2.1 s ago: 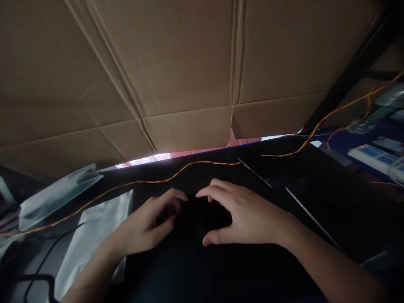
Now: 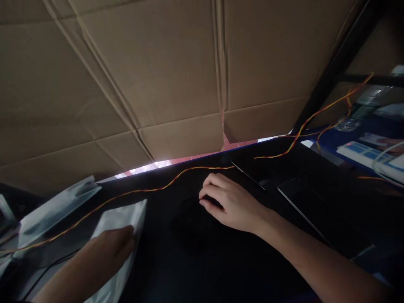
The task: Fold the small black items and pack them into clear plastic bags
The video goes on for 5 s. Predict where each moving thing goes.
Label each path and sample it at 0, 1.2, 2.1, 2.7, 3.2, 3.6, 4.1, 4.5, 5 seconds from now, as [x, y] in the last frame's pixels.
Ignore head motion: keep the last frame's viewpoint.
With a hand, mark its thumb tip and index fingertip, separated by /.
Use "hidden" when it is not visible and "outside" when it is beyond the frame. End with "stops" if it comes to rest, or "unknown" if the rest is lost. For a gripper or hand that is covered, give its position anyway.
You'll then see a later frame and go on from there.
small black fabric item: [196, 223] [203, 223] [196, 194] [213, 204] [210, 205] [191, 227] [188, 239] [185, 235] [180, 230]
clear plastic zip bag with barcode label: hidden [162, 236] [165, 242] [174, 233] [175, 246] [169, 241] [176, 242] [186, 239] [175, 230]
right hand: [203, 203]/[200, 204] [205, 215]/[196, 226] [210, 193]/[196, 181] [188, 244]/[185, 235] [185, 257]/[176, 237] [194, 250]/[185, 234] [188, 254]/[188, 242] [172, 268]/[164, 237] [195, 245]/[180, 232]

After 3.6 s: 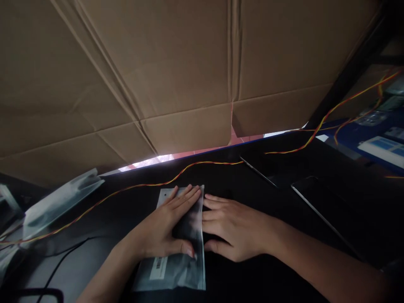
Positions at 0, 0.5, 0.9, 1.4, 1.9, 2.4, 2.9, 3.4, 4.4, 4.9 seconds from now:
small black fabric item: [199, 226] [196, 238] [192, 234] [187, 229] [191, 233] [195, 249] [197, 207] [194, 195] [195, 191] [190, 187]
clear plastic zip bag with barcode label: [177, 242] [185, 247] [195, 245] [183, 231] [188, 235] [190, 250] [193, 203] [188, 199] [189, 193] [187, 188]
left hand: [193, 264]/[201, 191] [204, 273]/[210, 192] [217, 291]/[220, 200] [193, 259]/[199, 188] [198, 273]/[203, 190] [201, 299]/[211, 201] [193, 232]/[212, 207] [188, 217]/[203, 213] [195, 219]/[204, 215] [189, 211]/[197, 205]
right hand: [202, 251]/[192, 233] [196, 254]/[195, 241] [179, 269]/[170, 236] [203, 246]/[187, 231] [206, 229]/[200, 234] [201, 235]/[190, 195] [210, 205]/[209, 202] [210, 207]/[212, 201] [215, 205]/[207, 175] [213, 204]/[209, 165]

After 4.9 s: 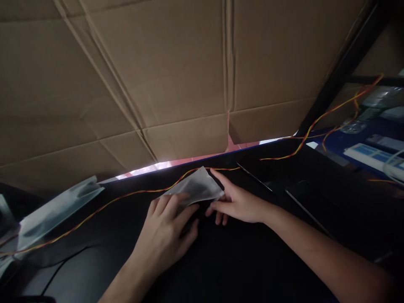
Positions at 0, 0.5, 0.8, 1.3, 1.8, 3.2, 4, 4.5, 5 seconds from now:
small black fabric item: [191, 192] [184, 205] [185, 205] [189, 212] [187, 218] [195, 205] [177, 212] [130, 235] [71, 265]
clear plastic zip bag with barcode label: [187, 193] [182, 197] [176, 210] [184, 214] [186, 221] [191, 208] [174, 214] [125, 239] [64, 269]
left hand: [190, 215]/[197, 209] [186, 211]/[184, 204] [198, 221]/[201, 224] [190, 226]/[195, 231] [179, 239]/[191, 247] [192, 226]/[199, 220] unknown
right hand: [212, 208]/[208, 171] [212, 197]/[202, 201] [203, 221]/[202, 227] [206, 229]/[198, 232] [215, 243]/[200, 241] [215, 217]/[208, 222] [229, 176]/[230, 187] [206, 214]/[194, 195] [209, 211]/[201, 211]

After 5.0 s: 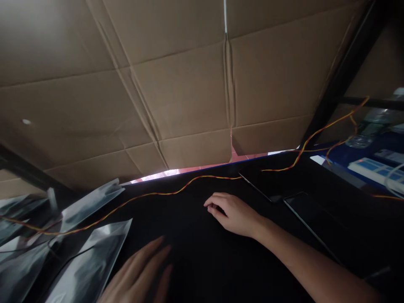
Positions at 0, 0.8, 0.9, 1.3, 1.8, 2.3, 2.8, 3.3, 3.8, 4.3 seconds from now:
small black fabric item: [95, 261] [95, 261] [95, 261] [95, 261] [138, 277] [199, 299] [186, 252] [192, 219] [189, 230] [201, 240]
clear plastic zip bag with barcode label: [88, 265] [88, 265] [88, 265] [88, 265] [80, 265] [193, 281] [181, 252] [188, 218] [185, 232] [195, 238]
left hand: [172, 258]/[178, 236] [202, 225]/[201, 194] [202, 225]/[201, 195] [203, 227]/[202, 197] [113, 246]/[120, 225] [203, 242]/[208, 235] [191, 215]/[199, 202] [191, 239]/[180, 250] [177, 245]/[178, 266] [190, 265]/[175, 284]
right hand: [209, 210]/[202, 209] [204, 230]/[201, 198] [204, 230]/[201, 198] [205, 230]/[202, 198] [206, 234]/[201, 200] [208, 232]/[203, 201] [205, 249]/[198, 242] [195, 235]/[201, 241] [199, 220]/[202, 229] [217, 198]/[213, 199]

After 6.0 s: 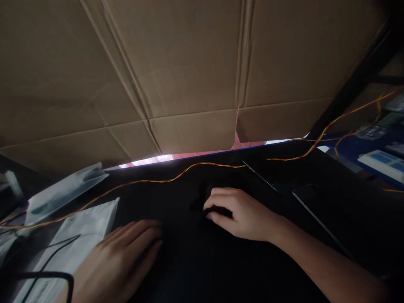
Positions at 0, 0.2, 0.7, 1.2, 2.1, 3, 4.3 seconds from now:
small black fabric item: [203, 206] [219, 194] [198, 202] [191, 210] [191, 219] [197, 230] [200, 231]
left hand: [152, 241]/[160, 237] [187, 213]/[186, 212] [177, 226]/[164, 220] [169, 223]/[168, 209] [157, 190]/[164, 191] outside/[189, 227] outside/[194, 221]
right hand: [208, 219]/[204, 219] [235, 173]/[230, 172] [214, 201]/[218, 210] [219, 238]/[206, 227] [213, 301]/[212, 296] [206, 229]/[201, 209] [213, 217]/[207, 190]

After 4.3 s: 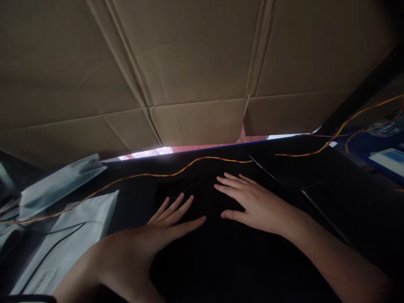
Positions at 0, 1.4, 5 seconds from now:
small black fabric item: [208, 231] [206, 232] [172, 225]
left hand: outside/[201, 220] [163, 219]/[173, 221] [175, 201]/[180, 200]
right hand: [221, 216]/[214, 187] [240, 203]/[244, 204] [167, 220]/[171, 220]

